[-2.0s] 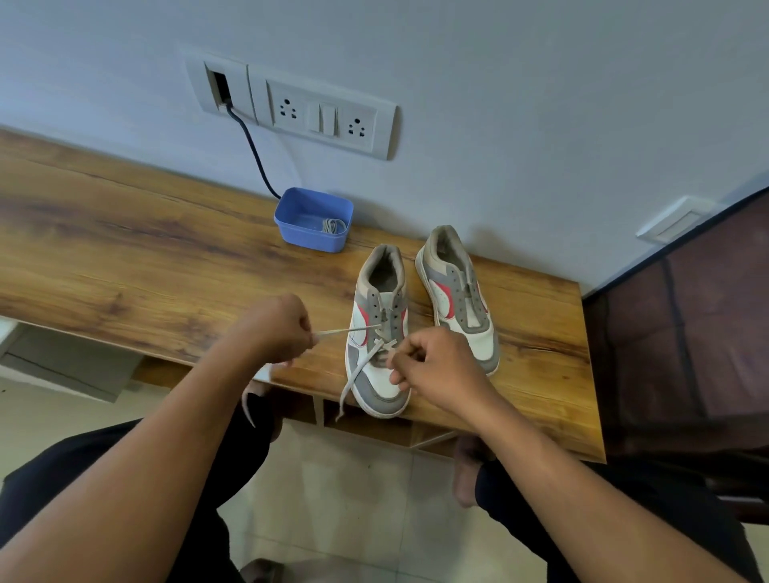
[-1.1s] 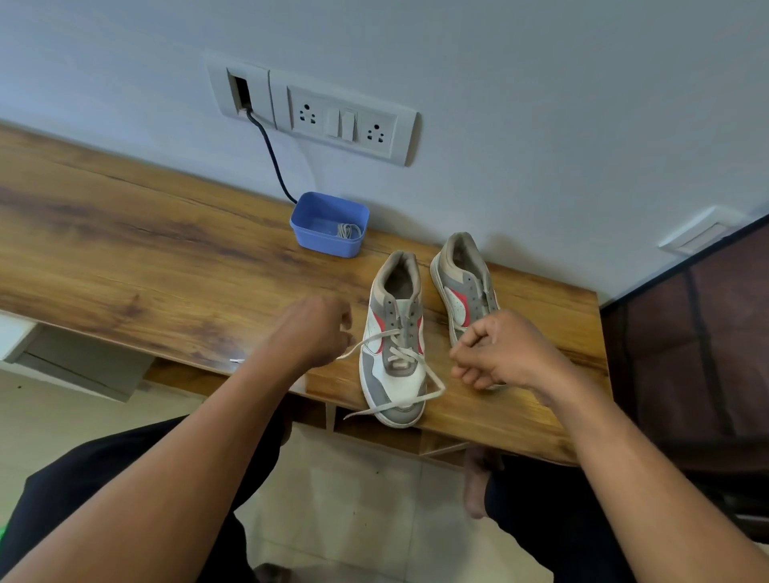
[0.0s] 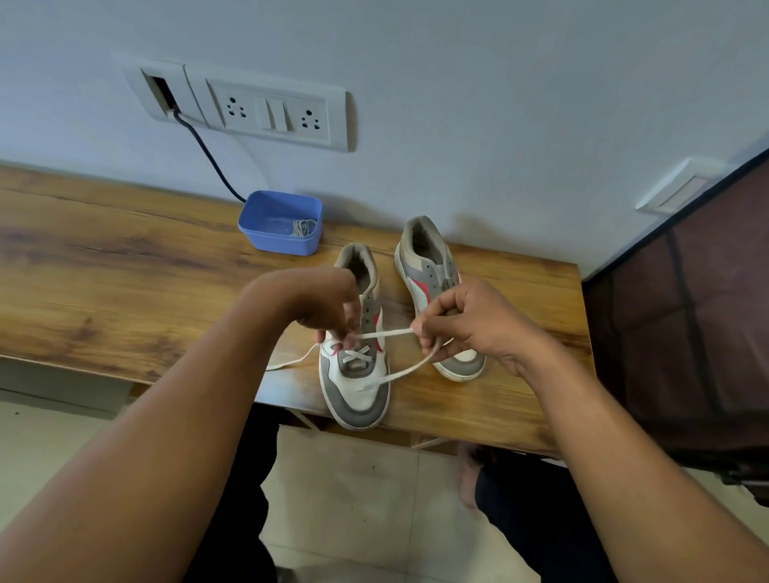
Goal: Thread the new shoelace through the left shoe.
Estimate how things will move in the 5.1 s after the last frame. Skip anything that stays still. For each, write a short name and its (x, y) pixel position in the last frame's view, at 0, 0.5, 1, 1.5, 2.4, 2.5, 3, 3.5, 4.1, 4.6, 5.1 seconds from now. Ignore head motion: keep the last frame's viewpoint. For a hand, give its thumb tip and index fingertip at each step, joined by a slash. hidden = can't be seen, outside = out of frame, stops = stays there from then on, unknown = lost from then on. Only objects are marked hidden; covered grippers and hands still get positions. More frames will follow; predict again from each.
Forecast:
left hand: (352, 342)/(353, 339) (364, 344)/(367, 338) (377, 319)/(373, 322) (357, 325)/(360, 329) (360, 331)/(361, 325) (360, 332)/(360, 327) (363, 335)/(363, 329) (363, 337)/(359, 334) (344, 338)/(345, 337) (347, 341)/(340, 341) (326, 334)/(323, 333)
right hand: (422, 332)/(421, 334) (412, 332)/(416, 334) (385, 314)/(389, 312) (382, 282)/(389, 270) (402, 317)/(402, 319) (392, 325)/(393, 325) (375, 330)/(378, 331) (366, 335)/(372, 332) (374, 319)/(384, 314) stops

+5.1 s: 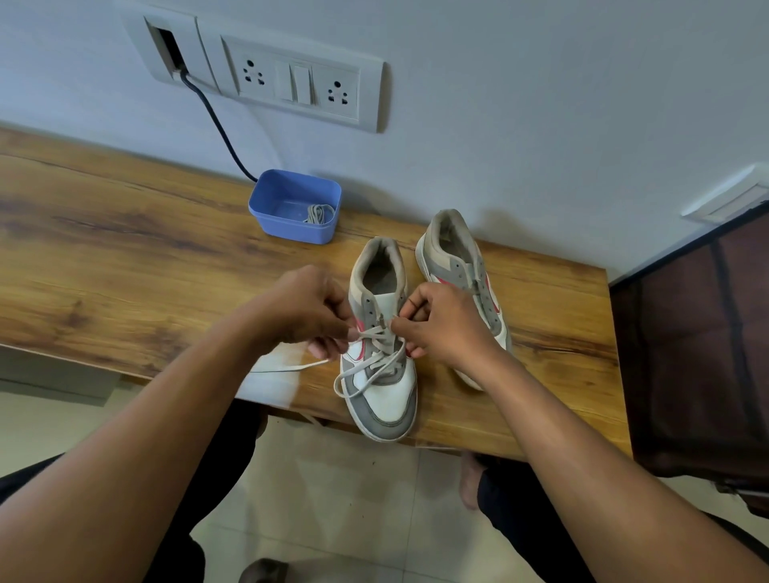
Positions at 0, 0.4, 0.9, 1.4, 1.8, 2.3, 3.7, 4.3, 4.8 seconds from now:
white shoelace: (376, 355) (379, 353) (386, 356) (382, 352) (382, 353) (380, 348) (383, 355) (381, 382) (384, 358)
left hand: (347, 336)/(343, 334) (337, 337)/(330, 339) (376, 346)/(359, 360) (340, 342)/(328, 356) (352, 345)/(343, 358) (325, 346)/(318, 359) (351, 339)/(347, 336) (374, 374)/(376, 374) (386, 326)/(392, 323)
right hand: (394, 323)/(407, 319) (395, 327)/(408, 320) (395, 325)/(407, 320) (396, 326)/(407, 320) (394, 326)/(408, 321) (393, 326)/(408, 322) (463, 407)/(453, 403) (380, 343)/(387, 350) (416, 331)/(415, 336)

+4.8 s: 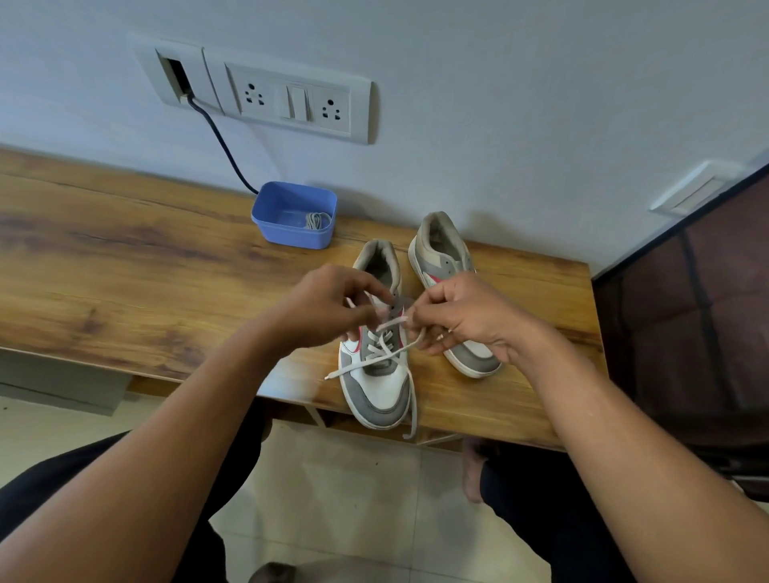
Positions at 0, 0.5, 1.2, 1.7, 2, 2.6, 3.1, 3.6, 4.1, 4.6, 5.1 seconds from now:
left hand: (382, 316)/(388, 314) (388, 309)/(379, 319) (380, 326)/(378, 334) (393, 320)/(391, 327) (379, 308)/(383, 310) (383, 317)/(387, 310) (384, 319)/(386, 311) (386, 319)/(386, 312) (387, 319)/(383, 319) (376, 324)/(371, 324) (363, 306)/(361, 310)
right hand: (410, 320)/(410, 326) (406, 306)/(406, 308) (398, 285)/(399, 281) (410, 261)/(427, 248) (412, 277)/(423, 271) (409, 311)/(406, 317) (407, 309)/(405, 317) (400, 315)/(400, 321) (388, 301)/(403, 305) stops

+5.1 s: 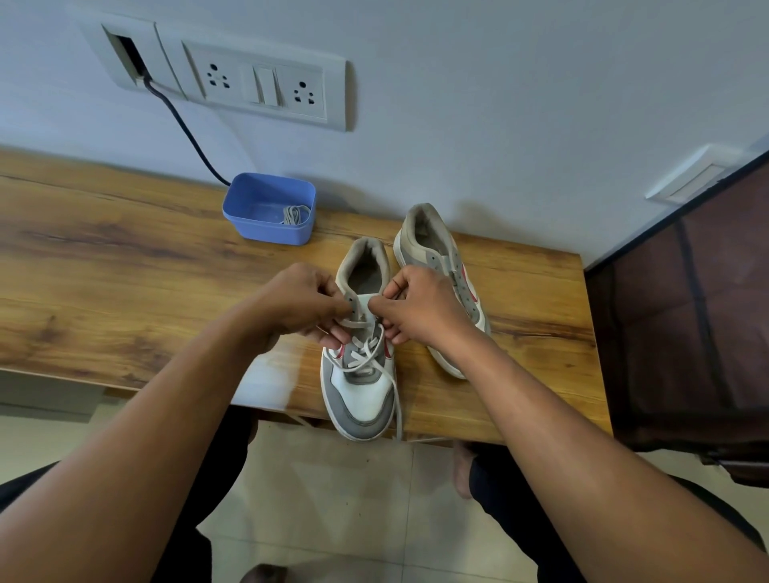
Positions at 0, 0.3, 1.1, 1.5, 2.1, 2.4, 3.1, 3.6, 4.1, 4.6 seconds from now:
left hand: (344, 309)/(342, 313) (343, 325)/(342, 321) (323, 332)/(316, 338) (330, 334)/(326, 340) (329, 314)/(324, 320) (335, 302)/(333, 304) (369, 330)/(372, 334) (353, 327)/(342, 319) (333, 313)/(327, 321) (369, 317)/(375, 325)
right hand: (375, 303)/(387, 301) (376, 302)/(387, 302) (374, 303)/(386, 301) (374, 303)/(386, 301) (374, 304)/(386, 300) (373, 305)/(385, 303) (384, 328)/(381, 318) (373, 291)/(392, 305) (371, 298)/(388, 307) (412, 307)/(415, 303)

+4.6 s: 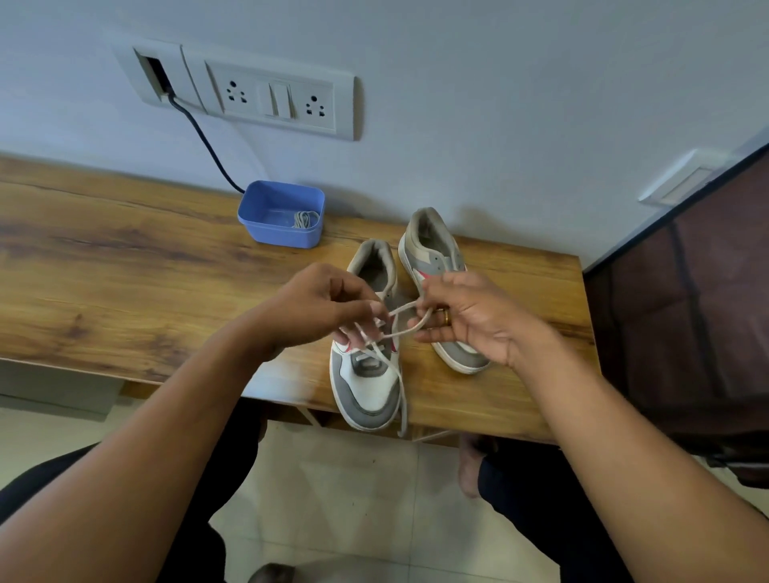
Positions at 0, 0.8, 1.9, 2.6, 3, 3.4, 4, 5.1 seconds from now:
white shoelace: (380, 344) (382, 347) (368, 343) (352, 350) (371, 342) stops
left hand: (376, 310)/(381, 318) (364, 350)/(356, 351) (311, 288)/(297, 305) (333, 282)/(348, 295) (366, 304)/(374, 321) (354, 306)/(364, 324) (345, 291)/(340, 295) (343, 312)/(338, 319)
right hand: (415, 302)/(418, 298) (417, 325)/(428, 334) (361, 312)/(364, 320) (355, 364)/(356, 373) (379, 283)/(369, 273) (367, 263)/(365, 269) (352, 286)/(353, 281) (367, 308)/(366, 311)

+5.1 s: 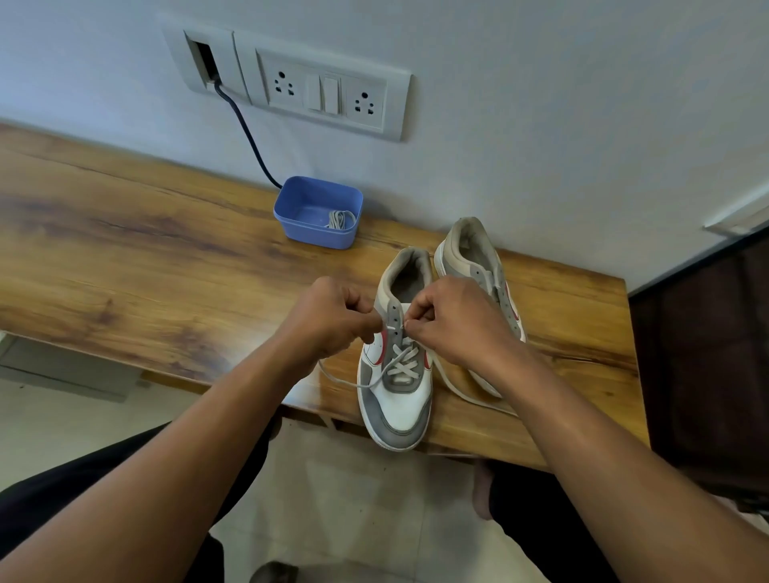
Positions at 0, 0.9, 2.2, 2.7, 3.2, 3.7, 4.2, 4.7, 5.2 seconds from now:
left hand: (378, 323)/(373, 330) (382, 326)/(382, 339) (407, 322)/(405, 305) (399, 309)/(402, 310) (390, 309)/(404, 308) stops
right hand: (403, 321)/(402, 324) (404, 332)/(398, 329) (426, 332)/(427, 334) (435, 318)/(433, 311) (432, 322)/(432, 316) (443, 313)/(436, 309) (436, 324)/(430, 317) (455, 307)/(450, 306) (440, 324)/(432, 322)

